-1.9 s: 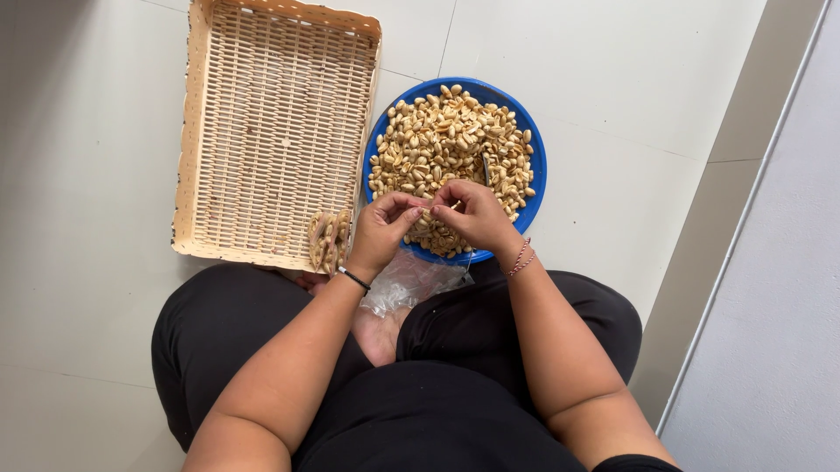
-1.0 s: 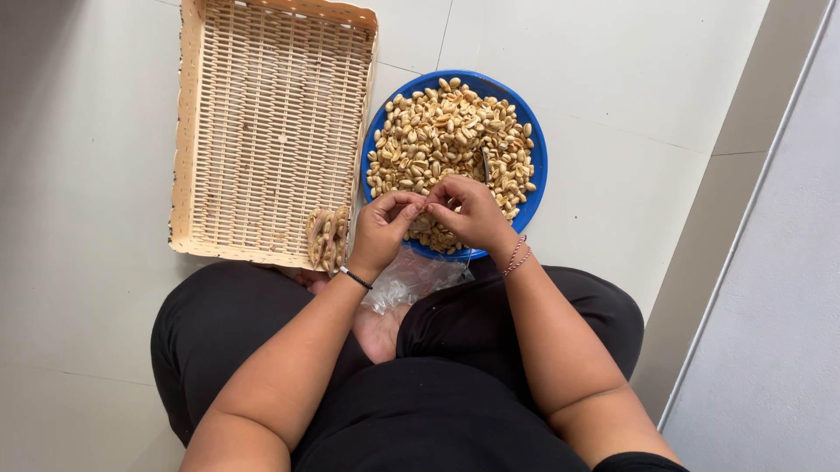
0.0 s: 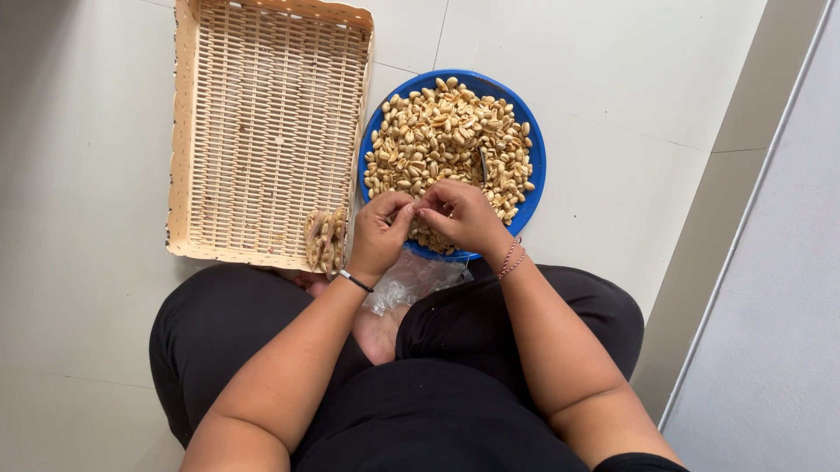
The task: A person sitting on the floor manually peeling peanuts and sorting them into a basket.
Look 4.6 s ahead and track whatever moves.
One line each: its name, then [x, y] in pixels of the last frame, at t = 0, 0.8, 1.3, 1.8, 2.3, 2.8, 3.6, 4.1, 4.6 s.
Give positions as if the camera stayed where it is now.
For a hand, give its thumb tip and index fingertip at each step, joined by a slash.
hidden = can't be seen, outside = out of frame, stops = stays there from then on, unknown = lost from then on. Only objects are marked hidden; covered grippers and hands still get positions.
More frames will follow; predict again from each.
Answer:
small clear peanut bag: [416, 207] [411, 206] [413, 202] [421, 203] [420, 195] [418, 197] [407, 197] [277, 207] [291, 232]
left hand: [414, 204]/[418, 210] [398, 201]/[413, 164] [421, 210]/[414, 199] [417, 207]/[413, 200] [415, 202]/[406, 184] [410, 205]/[410, 182] [408, 208]/[404, 190] [282, 221]/[275, 212] [283, 231]/[290, 232]
right hand: [420, 215]/[424, 212] [413, 228]/[417, 201] [418, 226]/[421, 204] [425, 212]/[426, 199] [424, 209]/[430, 193] [431, 198]/[429, 173] [415, 211]/[414, 182] [420, 221]/[419, 204] [388, 238]/[391, 236]

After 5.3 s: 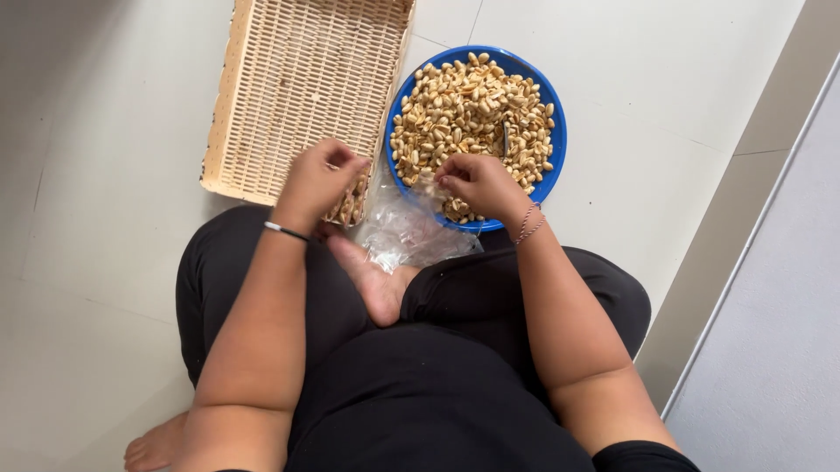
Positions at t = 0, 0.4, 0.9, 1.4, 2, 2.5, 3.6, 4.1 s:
metal spoon: [507, 139] [507, 139] [507, 139] [507, 139] [507, 139] hidden [570, 132] [560, 148]
small clear peanut bag: [428, 193] [431, 156] [430, 164] [431, 156] [433, 153] [429, 157] [423, 169] [426, 166]
left hand: [362, 166]/[353, 164] [436, 174]/[430, 162] [422, 165]/[423, 168] [439, 178]/[434, 119] [436, 166]/[430, 128] [438, 166]/[427, 134] [436, 177]/[429, 144] [438, 178]/[429, 141]
right hand: [444, 185]/[441, 183] [445, 155]/[448, 154] [443, 155]/[446, 154] [446, 155]/[442, 151] [446, 151]/[442, 141] [480, 151]/[468, 142] [615, 122]/[594, 132] [601, 122]/[577, 140]

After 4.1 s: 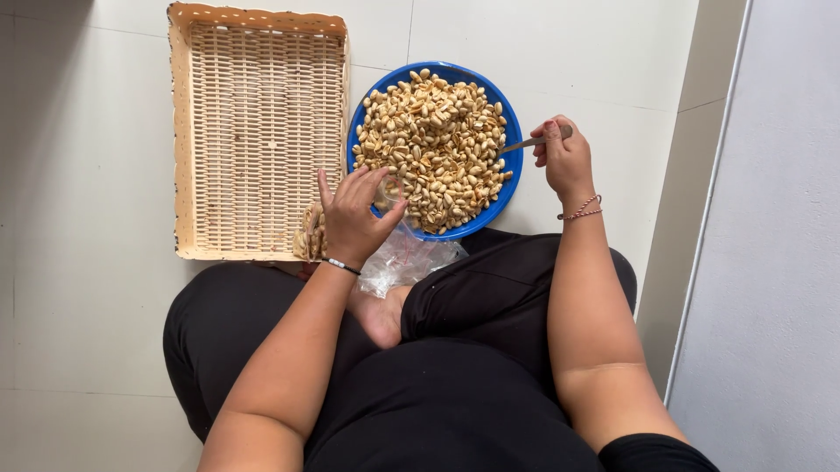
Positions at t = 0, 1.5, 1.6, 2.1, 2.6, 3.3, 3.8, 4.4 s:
metal spoon: [522, 144] [489, 141] [486, 144] [462, 162] [451, 173] [427, 196] [514, 146] [485, 140]
small clear peanut bag: [390, 193] [404, 191] [409, 192] [417, 196] [418, 195] [414, 192] [401, 191] [394, 195]
left hand: [404, 202]/[388, 169] [418, 196]/[399, 176] [422, 199]/[402, 175] [425, 208]/[410, 176] [434, 199]/[417, 173] [437, 201]/[416, 172] [417, 201]/[399, 176] [410, 207]/[389, 172]
right hand: [551, 117]/[533, 137] [542, 96]/[511, 123] [530, 100]/[502, 127] [487, 124]/[470, 148] [461, 142]/[452, 164] [434, 198]/[443, 203] [562, 112]/[540, 141] [519, 109]/[502, 127]

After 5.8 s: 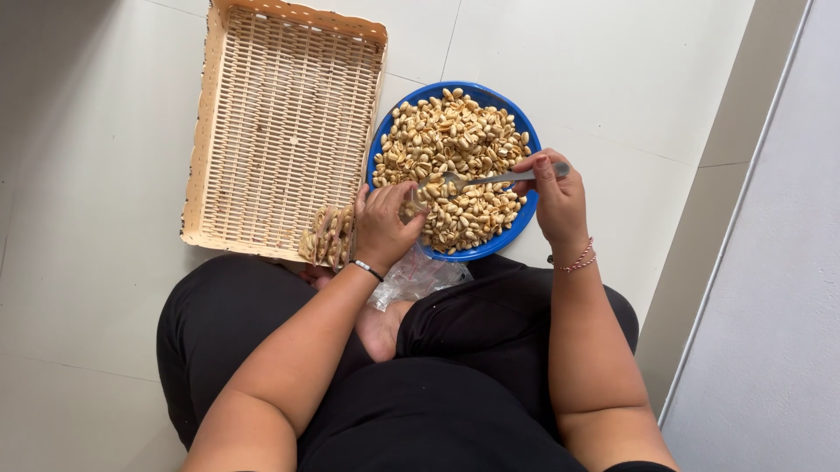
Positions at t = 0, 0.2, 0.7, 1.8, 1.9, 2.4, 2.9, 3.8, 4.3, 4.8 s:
metal spoon: [496, 178] [487, 189] [481, 196] [478, 209] [477, 209] [457, 213] [515, 185] [482, 221] [492, 187] [492, 187]
left hand: [424, 215]/[414, 188] [424, 221]/[419, 190] [441, 228]/[429, 190] [443, 223]/[431, 190] [443, 222]/[431, 189] [440, 221]/[431, 186] [438, 226]/[428, 182] [418, 219]/[410, 170] [420, 192]/[404, 159] [426, 201]/[419, 192]
right hand: [542, 153]/[515, 167] [519, 166]/[497, 182] [510, 179]/[491, 193] [503, 212]/[494, 215] [506, 215]/[494, 219] [475, 218]/[471, 223] [538, 181]/[530, 187] [491, 268]/[476, 257] [427, 216]/[428, 197] [431, 207]/[428, 196]

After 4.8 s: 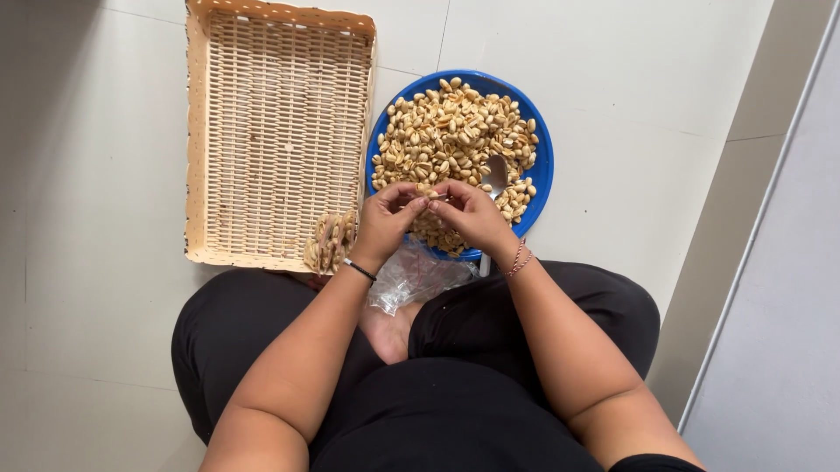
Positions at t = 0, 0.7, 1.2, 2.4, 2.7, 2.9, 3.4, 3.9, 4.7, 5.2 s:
left hand: [428, 201]/[420, 191] [426, 198]/[426, 193] [432, 204]/[430, 198] [426, 197]/[425, 196] [419, 186]/[421, 188] [426, 192]/[413, 176] [429, 202]/[430, 177] [434, 197]/[428, 179] [437, 207]/[431, 191] [428, 197]/[423, 182]
right hand: [433, 208]/[429, 196] [439, 202]/[434, 197] [437, 194]/[434, 194] [430, 206]/[433, 203] [435, 202]/[442, 205] [439, 191]/[444, 198] [440, 184]/[447, 169] [431, 202]/[433, 183] [441, 203]/[437, 188] [446, 208]/[449, 193]

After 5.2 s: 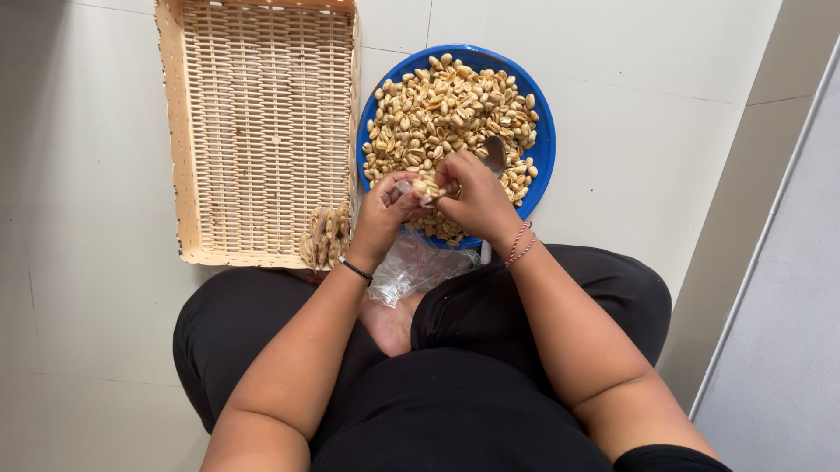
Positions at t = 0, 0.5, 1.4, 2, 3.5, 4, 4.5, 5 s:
small clear peanut bag: [424, 190] [422, 186] [281, 206] [297, 230] [313, 230] stops
small clear peanut bag: hidden hidden hidden [413, 222] [429, 168] [433, 195] [434, 197] [429, 190]
left hand: [422, 191]/[417, 175] [428, 197]/[416, 174] [298, 211]/[275, 202] [290, 215]/[285, 211] [433, 193]/[427, 181] [435, 189]/[430, 183] [425, 199]/[421, 206] [439, 199]/[431, 160]
right hand: [441, 202]/[444, 187] [432, 192]/[432, 176] [433, 223]/[441, 223] [429, 231]/[431, 228] [447, 175]/[450, 170] [435, 199]/[443, 193] [442, 192]/[449, 186] [445, 185]/[443, 182]

